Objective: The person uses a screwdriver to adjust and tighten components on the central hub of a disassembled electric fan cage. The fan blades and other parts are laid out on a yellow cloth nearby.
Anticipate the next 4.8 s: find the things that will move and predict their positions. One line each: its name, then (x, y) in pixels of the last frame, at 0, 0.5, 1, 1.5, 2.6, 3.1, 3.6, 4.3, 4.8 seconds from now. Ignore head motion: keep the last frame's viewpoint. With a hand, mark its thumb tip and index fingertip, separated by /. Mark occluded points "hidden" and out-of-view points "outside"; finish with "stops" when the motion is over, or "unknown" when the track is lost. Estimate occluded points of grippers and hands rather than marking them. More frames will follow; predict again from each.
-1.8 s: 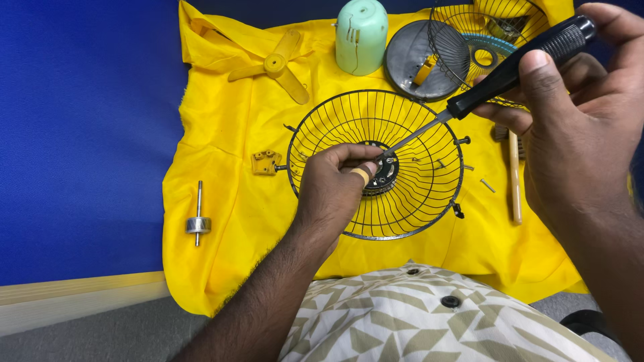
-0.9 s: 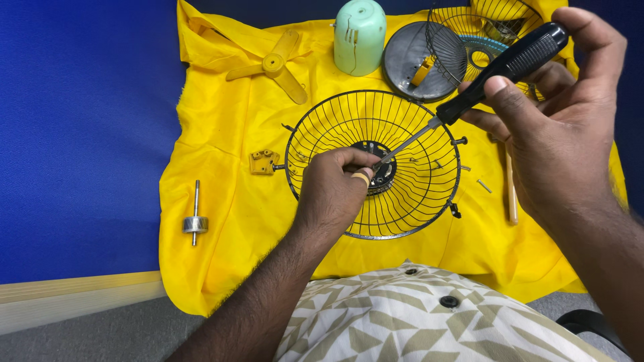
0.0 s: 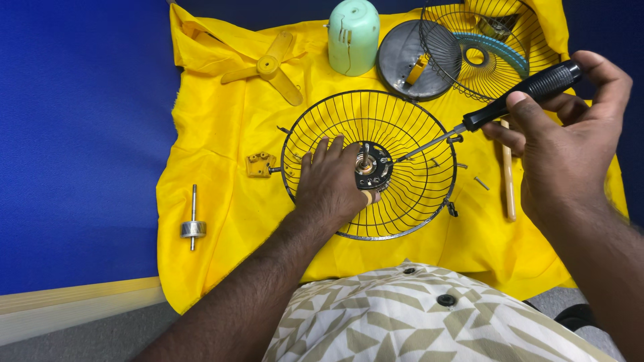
black-handled screwdriver: (490, 113) (474, 108) (456, 112) (444, 122) (433, 128) (435, 126) (438, 130) (438, 135) (431, 132)
left hand: (377, 199)/(359, 140) (376, 211)/(364, 161) (371, 214)/(363, 169) (371, 214)/(363, 168) (369, 212)/(367, 165) (373, 213)/(367, 167) (362, 211)/(366, 167) stops
right hand: (519, 95)/(577, 60) (498, 101)/(553, 56) (470, 102)/(524, 55) (451, 115)/(500, 68) (458, 116)/(490, 78) (459, 114)/(494, 80) (461, 122)/(500, 93) (462, 119)/(504, 100) (469, 112)/(495, 96)

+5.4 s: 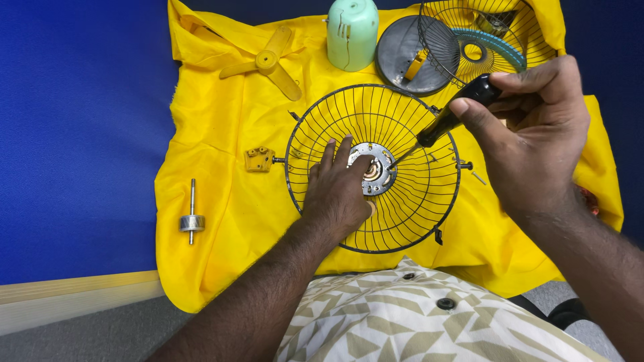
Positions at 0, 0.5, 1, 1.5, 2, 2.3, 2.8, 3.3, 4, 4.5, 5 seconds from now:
black-handled screwdriver: (441, 126) (440, 123) (433, 120) (434, 124) (437, 124) (443, 129) (426, 112) (436, 116) stops
left hand: (363, 208)/(368, 161) (367, 211)/(369, 160) (378, 213)/(368, 157) (367, 208)/(367, 161) (365, 207)/(366, 157) (368, 209)/(366, 157) (386, 211)/(363, 170) (364, 201)/(352, 157) (362, 203)/(351, 155) (356, 198)/(353, 153) (362, 197)/(369, 161)
right hand: (464, 107)/(504, 81) (477, 106)/(508, 79) (462, 99)/(486, 70) (458, 115)/(490, 83) (467, 118)/(495, 86) (459, 116)/(503, 94) (447, 97)/(470, 62) (458, 97)/(487, 67) (461, 99)/(488, 66) (463, 101)/(491, 67) (466, 102)/(493, 71)

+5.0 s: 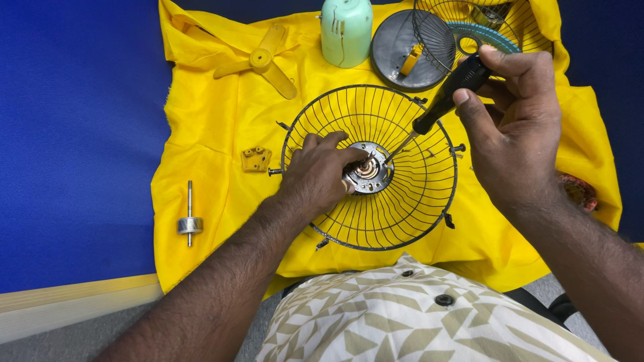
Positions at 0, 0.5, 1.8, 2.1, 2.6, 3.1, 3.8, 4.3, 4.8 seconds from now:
left hand: (358, 194)/(364, 157) (352, 188)/(362, 162) (283, 160)/(305, 162) (290, 160)/(316, 160) (289, 167)/(314, 162) (286, 167)/(312, 165) (289, 172)/(311, 167) (291, 175)/(311, 167) (292, 177)/(309, 169)
right hand: (460, 97)/(487, 65) (462, 95)/(489, 62) (464, 95)/(495, 66) (460, 100)/(494, 71) (461, 98)/(495, 66) (453, 99)/(488, 73) (455, 107)/(483, 76) (463, 109)/(487, 85) (459, 94)/(492, 82)

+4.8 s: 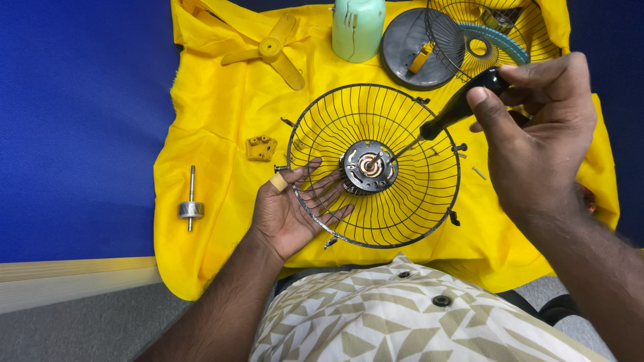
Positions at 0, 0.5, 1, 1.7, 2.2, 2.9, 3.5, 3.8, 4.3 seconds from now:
right hand: (479, 93)/(515, 82) (478, 82)/(518, 77) (467, 71)/(500, 59) (462, 91)/(500, 76) (459, 84)/(501, 59) (471, 102)/(498, 76) (468, 96)/(503, 70) (457, 96)/(493, 72) (452, 88)/(492, 62)

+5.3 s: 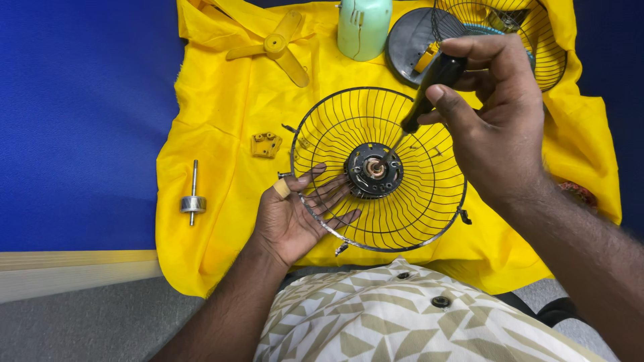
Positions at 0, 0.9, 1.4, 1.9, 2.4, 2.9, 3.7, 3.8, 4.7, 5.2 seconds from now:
black-handled screwdriver: (419, 110) (455, 108) (457, 107) (453, 107) (445, 106) (447, 104) (456, 127) (458, 131) (468, 143) (473, 148)
black wire fan cage with motor hub: (377, 169) (377, 163) (376, 163) (377, 163) (377, 162) (378, 165) (382, 171) (384, 173) (386, 176) (388, 178)
left hand: (306, 179)/(324, 168) (309, 176)/(322, 163) (307, 177)/(322, 164) (308, 175)/(323, 162) (308, 176)/(323, 162) (308, 173)/(325, 163) (321, 170)/(330, 163) stops
right hand: (430, 92)/(451, 54) (483, 87)/(514, 46) (488, 87)/(519, 52) (480, 86)/(509, 44) (470, 89)/(499, 52) (469, 86)/(500, 50) (487, 140)/(462, 117) (485, 144)/(463, 121) (475, 138)/(492, 134) (490, 160)/(464, 141)

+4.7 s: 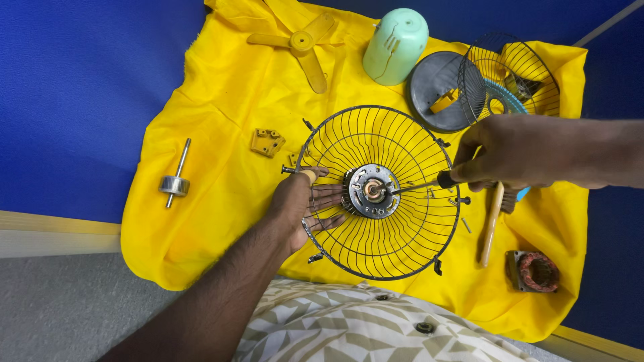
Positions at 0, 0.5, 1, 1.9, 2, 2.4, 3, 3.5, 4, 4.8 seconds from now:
black-handled screwdriver: (456, 178) (461, 184) (458, 170) (454, 184) (459, 178) (460, 187) (458, 196) (455, 177) (460, 184) (456, 184)
right hand: (464, 174)/(479, 175) (474, 198)/(453, 176) (494, 184)/(464, 158) (460, 181)/(454, 169) (462, 177)/(456, 165) (480, 201)/(460, 182) (475, 214)/(464, 193) (495, 194)/(461, 173) (470, 182)/(467, 164) (480, 204)/(462, 181)

